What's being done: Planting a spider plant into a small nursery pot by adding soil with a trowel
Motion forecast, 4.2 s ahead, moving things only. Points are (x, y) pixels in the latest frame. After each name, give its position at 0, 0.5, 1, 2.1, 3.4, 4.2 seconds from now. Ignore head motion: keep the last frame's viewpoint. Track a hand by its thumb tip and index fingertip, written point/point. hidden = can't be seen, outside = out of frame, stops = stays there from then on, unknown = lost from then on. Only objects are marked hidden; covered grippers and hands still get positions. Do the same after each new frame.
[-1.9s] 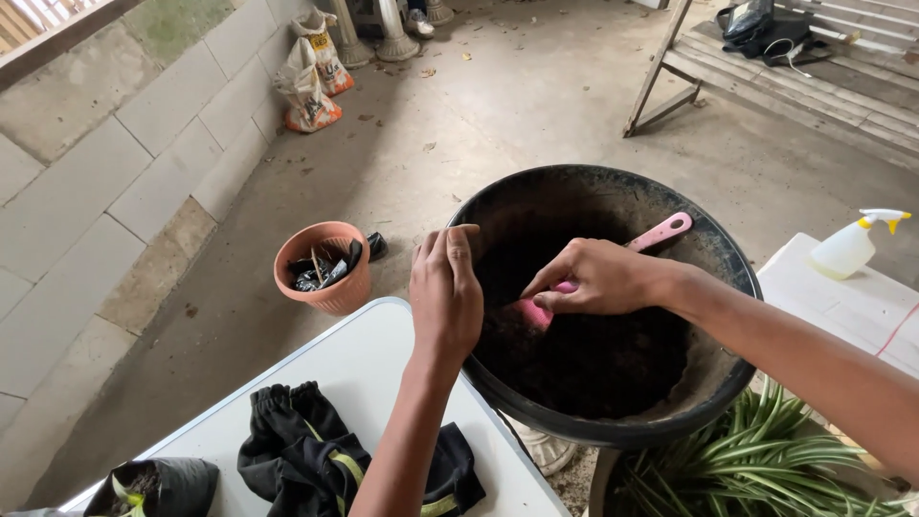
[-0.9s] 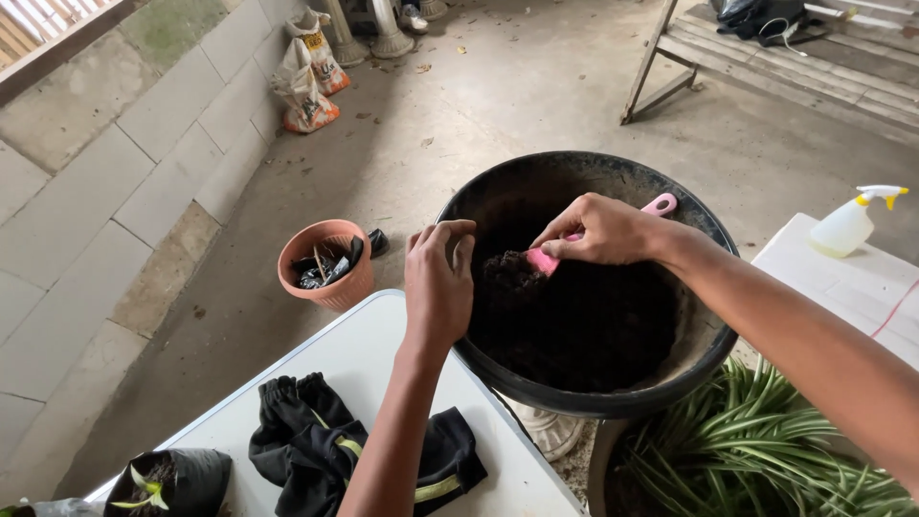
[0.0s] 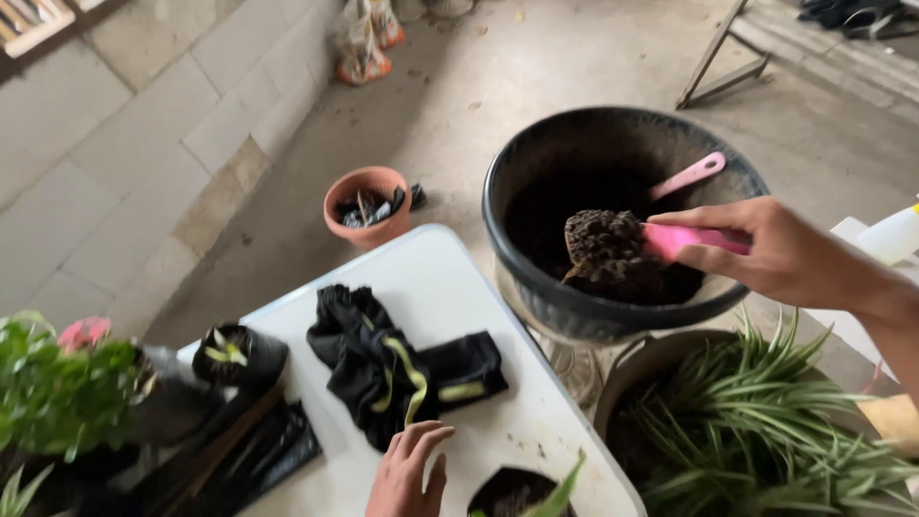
pink plastic trowel: (658, 243) (623, 478) (632, 501) (636, 515) (580, 515) (562, 514)
small spider plant seedling: (546, 506) (546, 506) outside outside (474, 481) outside
left hand: (441, 458)/(451, 429) outside/(492, 507) outside outside/(502, 508) (499, 469)/(487, 473) outside
right hand: (679, 255)/(652, 224) (651, 508)/(614, 433) outside/(632, 468) outside/(638, 484) outside/(583, 500) outside

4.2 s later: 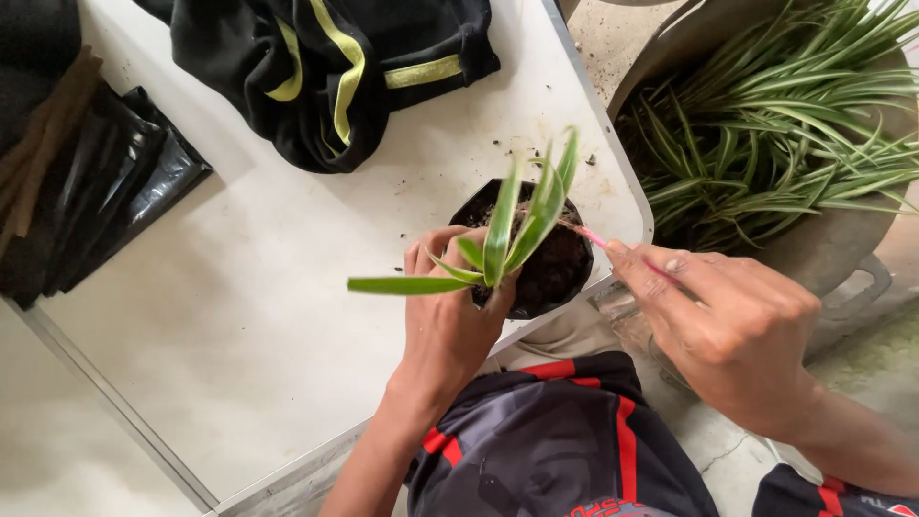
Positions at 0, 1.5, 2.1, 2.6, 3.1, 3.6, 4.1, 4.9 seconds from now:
pink plastic trowel: (595, 240) (625, 205) (554, 245) (580, 253) (591, 254) (579, 248) (581, 251) (555, 250)
small spider plant seedling: (492, 267) (515, 304) stops
left hand: (509, 265)/(497, 246) (444, 343)/(441, 298) (464, 198)/(481, 174) (522, 182)/(532, 172) (519, 177)/(540, 164) (508, 176)/(529, 152) (507, 182)/(526, 158) (448, 221)/(452, 220)
right hand: (625, 255)/(609, 248) (669, 208)/(640, 165) (590, 271)/(575, 218) (644, 287)/(625, 244) (670, 293)/(619, 236) (644, 269)/(611, 226) (639, 269)/(617, 224) (630, 276)/(576, 216)

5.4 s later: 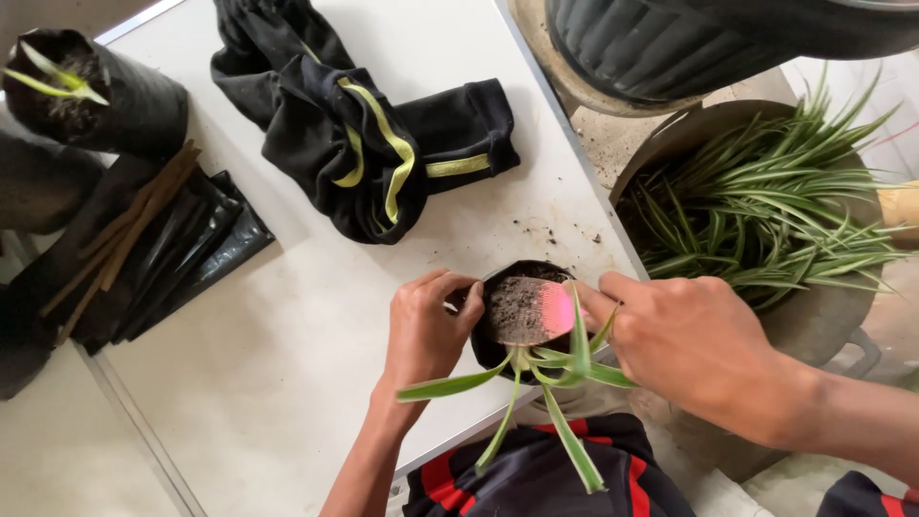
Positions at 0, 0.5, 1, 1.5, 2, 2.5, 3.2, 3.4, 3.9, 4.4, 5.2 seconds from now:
pink plastic trowel: (557, 309) (592, 313) (649, 277) (638, 332) (610, 355) (602, 319) (614, 331) (609, 342) (594, 318) (614, 309) (597, 317)
small spider plant seedling: (531, 363) (531, 363) (538, 373) (512, 328) (506, 321) (496, 326) (491, 321) (487, 320) (490, 324) (493, 330) (509, 331)
left hand: (478, 288)/(480, 288) (472, 292)/(474, 295) (534, 372)/(528, 319) (532, 332)/(529, 320) (530, 324)/(519, 314) (525, 329)/(520, 297) (515, 328)/(496, 290) (509, 330)/(488, 278) (508, 330)/(498, 294) (513, 333)/(494, 291) (526, 335)/(518, 291)
right hand: (597, 314)/(592, 302) (651, 330)/(618, 293) (688, 295)/(667, 255) (684, 358)/(656, 301) (659, 372)/(624, 332) (657, 337)/(611, 287) (673, 348)/(618, 297) (678, 350)/(610, 301) (633, 337)/(586, 288) (658, 316)/(613, 281) (672, 303)/(600, 302)

